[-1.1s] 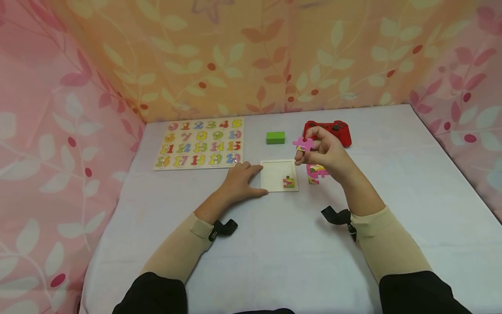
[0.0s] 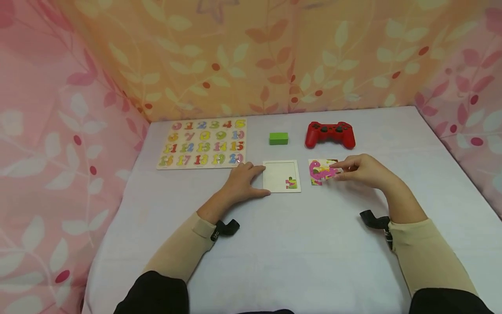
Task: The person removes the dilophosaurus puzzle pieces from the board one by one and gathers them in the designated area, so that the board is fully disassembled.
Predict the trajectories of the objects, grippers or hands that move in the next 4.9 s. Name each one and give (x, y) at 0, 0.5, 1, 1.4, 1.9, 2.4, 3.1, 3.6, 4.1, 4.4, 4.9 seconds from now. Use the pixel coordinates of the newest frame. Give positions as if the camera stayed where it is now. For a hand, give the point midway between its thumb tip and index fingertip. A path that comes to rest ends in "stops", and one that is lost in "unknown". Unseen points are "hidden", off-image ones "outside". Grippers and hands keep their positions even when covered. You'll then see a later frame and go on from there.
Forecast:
right hand: (333, 173) (330, 180) (330, 181) (331, 183) (342, 164) (351, 146) (290, 179) (291, 185) (291, 184) (290, 184) (295, 174)

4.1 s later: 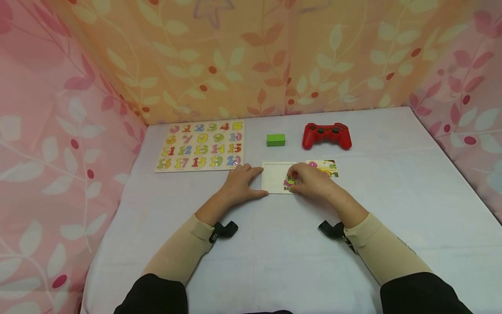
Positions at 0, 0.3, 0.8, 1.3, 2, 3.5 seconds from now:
green and pink corner puzzle piece: (289, 184) (288, 183) (292, 174) (311, 164) (353, 154) (336, 178)
right hand: (288, 184) (288, 185) (293, 175) (313, 165) (355, 156) (335, 182)

